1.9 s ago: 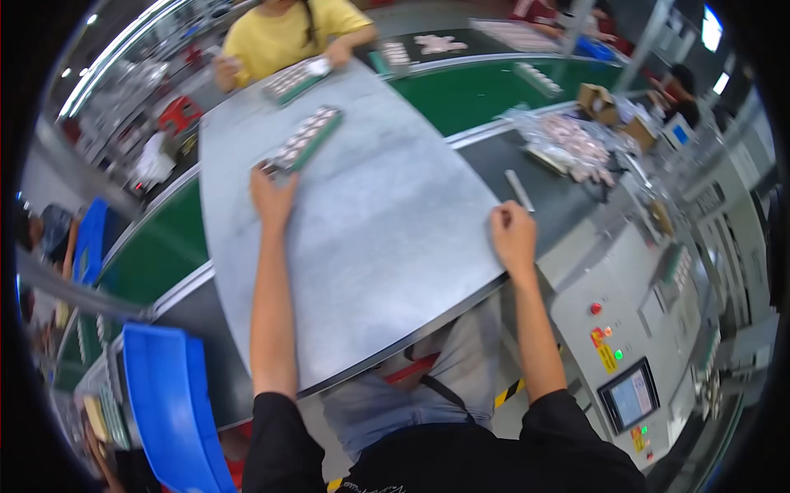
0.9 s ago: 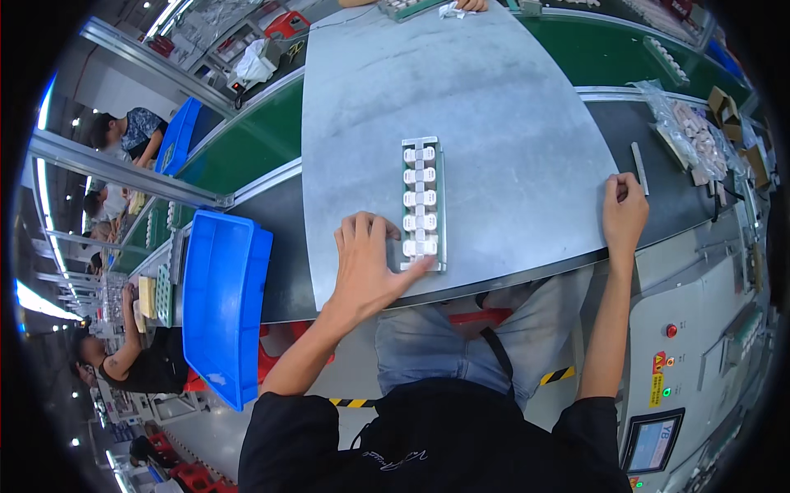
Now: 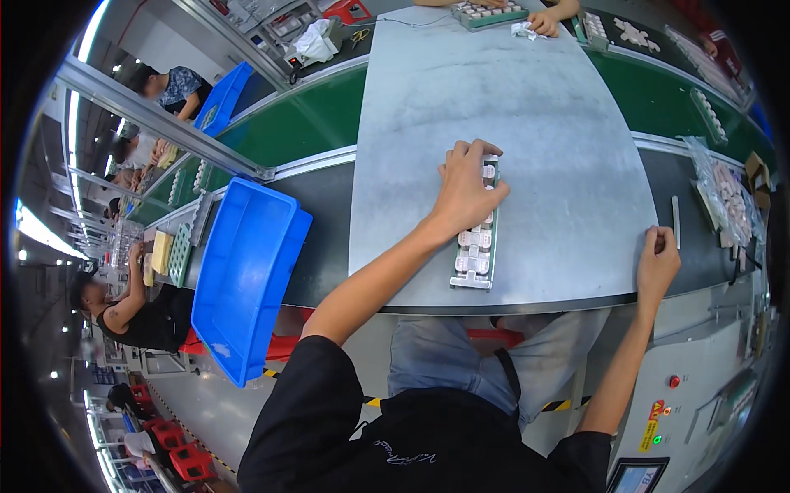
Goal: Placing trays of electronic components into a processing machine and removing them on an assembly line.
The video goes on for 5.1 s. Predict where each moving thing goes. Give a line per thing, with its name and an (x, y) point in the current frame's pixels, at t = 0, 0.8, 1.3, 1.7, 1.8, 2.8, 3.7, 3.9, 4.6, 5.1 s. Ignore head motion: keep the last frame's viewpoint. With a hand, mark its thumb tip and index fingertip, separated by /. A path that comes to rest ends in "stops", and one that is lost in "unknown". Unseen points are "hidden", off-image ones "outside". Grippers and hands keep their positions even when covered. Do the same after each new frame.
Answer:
green tray of white components: (478, 224) (475, 192) stops
left hand: (498, 182)/(493, 153) (464, 124)/(473, 124) (448, 127)/(466, 125) (446, 119)/(471, 120) (445, 119)/(468, 122) (429, 120)/(439, 121) (432, 123)/(435, 133) stops

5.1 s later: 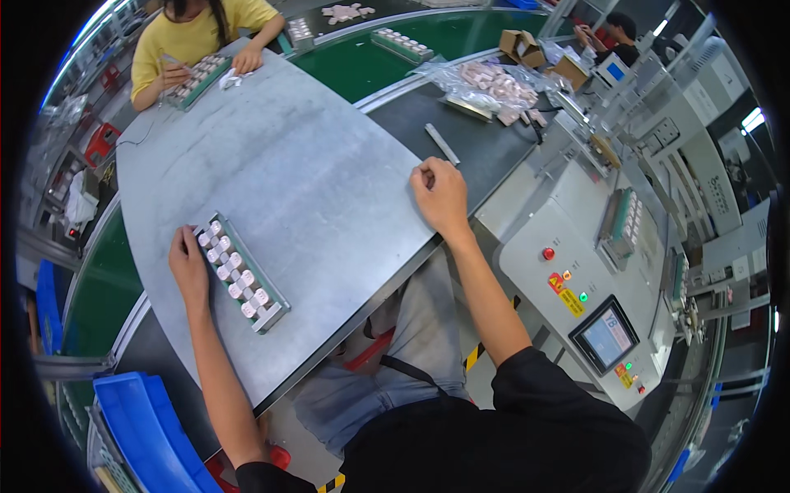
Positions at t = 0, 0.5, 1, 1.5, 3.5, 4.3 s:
green tray of white components: (402, 46) (402, 46) (402, 46) (390, 52) (254, 85) (254, 85)
left hand: (187, 227)/(195, 230) (191, 227)/(198, 227) (189, 231)/(197, 233) (187, 242)/(200, 248) (180, 221)/(190, 221) (173, 219)/(186, 221)
right hand: (417, 173)/(423, 178) (421, 172)/(426, 178) (414, 138)/(421, 141) (400, 69)/(413, 49) (269, 160)/(269, 130) (610, 228)/(640, 227)

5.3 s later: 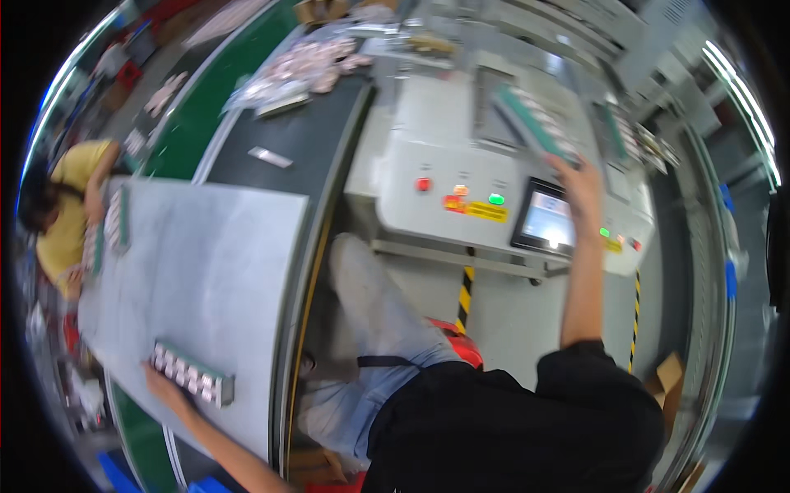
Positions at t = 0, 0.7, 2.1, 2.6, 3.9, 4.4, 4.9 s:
green tray of white components: (191, 372) (176, 377) (273, 363) (505, 123) (497, 89) stops
green tray of white components: (538, 127) (210, 386) (139, 413) hidden (144, 457) stops
green tray of white components: (94, 246) (94, 246) (94, 246) (94, 246) (130, 319) (148, 340) (148, 338)
left hand: (145, 361)/(152, 354) (222, 409)/(203, 384) (146, 417)/(139, 439) (119, 402)/(118, 420) (142, 333)/(122, 338) (160, 351)/(139, 360) (157, 351)/(139, 359)
right hand: (551, 156)/(555, 152) (275, 404)/(238, 348) (320, 386)/(281, 331) (499, 173)/(546, 134) (507, 152)/(536, 116) (479, 229)/(503, 203) (612, 160)/(635, 157)

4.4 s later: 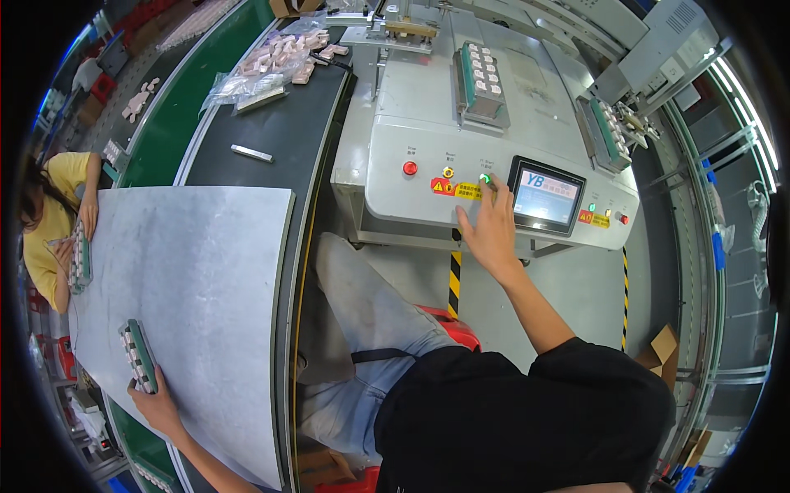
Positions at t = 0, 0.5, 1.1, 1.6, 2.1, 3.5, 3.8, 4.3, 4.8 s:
green tray of white components: (140, 357) (139, 356) (139, 358) (149, 364) (149, 364) (338, 232) (595, 123) (608, 136) (608, 124)
green tray of white components: (609, 131) (609, 131) (604, 131) (495, 129) (165, 460) (122, 446) stops
left hand: (153, 368)/(133, 381) (150, 368)/(133, 380) (151, 369)/(134, 382) (232, 345)/(223, 307) (200, 446)/(202, 424) (144, 434)/(141, 449) (120, 382)/(117, 400) (128, 352)/(119, 357) (130, 352)/(120, 358)
right hand: (464, 209)/(486, 182) (590, 134)/(613, 130) (592, 148)/(619, 150) (498, 156)/(503, 152) (233, 437)/(187, 412) (371, 264)/(393, 212) (581, 153)/(603, 156) (602, 151)/(623, 167) (602, 137)/(627, 149)

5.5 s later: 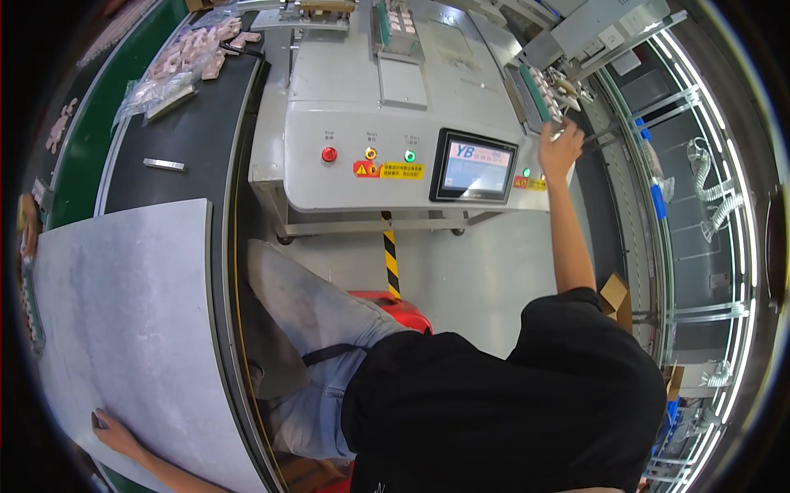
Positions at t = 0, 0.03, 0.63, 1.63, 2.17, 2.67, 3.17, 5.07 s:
left hand: (96, 408)/(92, 414) (96, 409)/(92, 415) (97, 411)/(94, 415) (102, 410)/(97, 414) (104, 413)/(98, 417) (106, 403)/(99, 410) (106, 402)/(102, 408) (102, 390)/(99, 397)
right hand: (544, 124)/(564, 118) (537, 134)/(556, 127) (517, 176)/(526, 174) (147, 254)/(143, 223) (147, 258)/(140, 221) (157, 245)/(147, 213) (157, 242)/(147, 211) unknown

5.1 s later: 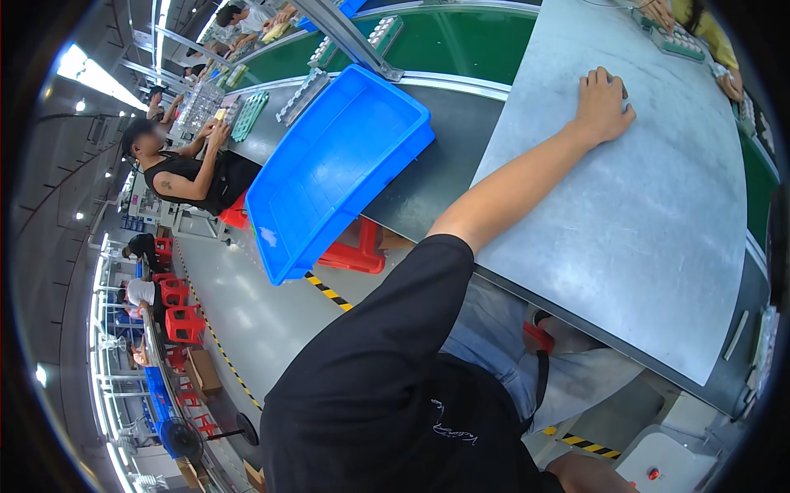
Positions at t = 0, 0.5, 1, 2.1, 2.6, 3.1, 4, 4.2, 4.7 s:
green tray of white components: (678, 42) (678, 42) (678, 42) (678, 42) (678, 42) (697, 155) (666, 203) (664, 206) (658, 204)
left hand: (630, 112)/(622, 98) (631, 113)/(621, 98) (634, 115)/(625, 99) (618, 102)/(612, 86) (620, 103)/(613, 90) (622, 104)/(616, 94) (622, 104)/(615, 92) (635, 106)/(634, 97) (680, 150)/(681, 142)

